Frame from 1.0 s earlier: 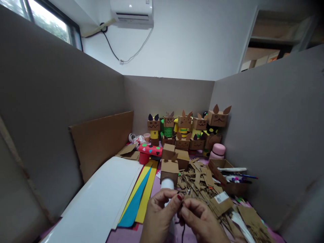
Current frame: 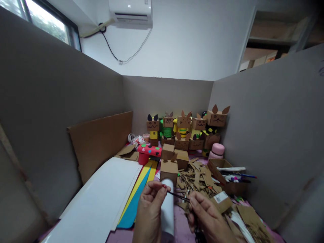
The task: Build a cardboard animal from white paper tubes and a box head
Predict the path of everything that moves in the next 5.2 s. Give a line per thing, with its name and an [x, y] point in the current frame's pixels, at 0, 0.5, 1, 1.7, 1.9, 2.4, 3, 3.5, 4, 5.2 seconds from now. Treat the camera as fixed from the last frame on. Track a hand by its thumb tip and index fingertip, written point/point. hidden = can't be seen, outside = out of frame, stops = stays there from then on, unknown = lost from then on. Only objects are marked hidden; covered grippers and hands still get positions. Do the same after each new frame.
black yarn: [178, 196] [185, 195] [185, 196] [182, 211] [181, 204] [183, 196] [186, 202] [182, 202] [181, 202] [191, 209]
left hand: [168, 186]/[162, 187] [174, 187]/[168, 188] [173, 188]/[165, 185] [179, 200]/[177, 197] [172, 194]/[170, 198] [169, 190]/[168, 193] [176, 196]/[176, 197] [173, 193]/[173, 188] [176, 195]/[174, 189] unknown
right hand: [189, 197]/[189, 209] [197, 191]/[198, 206] [198, 191]/[198, 206] [185, 209]/[184, 213] [188, 212]/[189, 220] [195, 193]/[195, 207] [198, 192]/[201, 204] [197, 197]/[196, 206] [186, 207]/[183, 219] [191, 205]/[193, 219]

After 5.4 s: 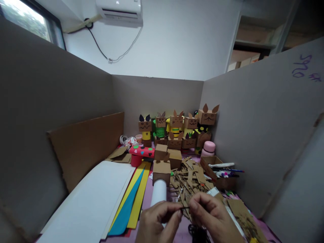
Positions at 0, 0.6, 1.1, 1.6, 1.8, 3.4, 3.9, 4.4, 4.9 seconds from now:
black yarn: [185, 208] [185, 210] [183, 219] [180, 220] [178, 220] hidden [186, 213] [185, 207] [180, 206]
left hand: [182, 211]/[187, 212] [188, 211]/[190, 216] [183, 210]/[184, 209] [180, 205]/[182, 208] [178, 202]/[180, 207] [183, 217]/[190, 200] unknown
right hand: [189, 200]/[191, 215] [187, 200]/[187, 211] [183, 204]/[184, 214] [182, 206]/[183, 216] [184, 202]/[179, 209] [183, 208]/[185, 223] [185, 205]/[188, 221] [191, 201]/[192, 217] [180, 212]/[179, 216]

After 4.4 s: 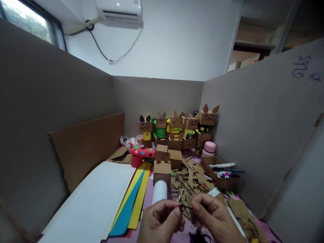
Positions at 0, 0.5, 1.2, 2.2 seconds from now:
black yarn: [186, 207] [180, 207] stops
right hand: [191, 201]/[193, 218] [180, 213]/[180, 217] [181, 208]/[179, 220] [186, 202]/[187, 217]

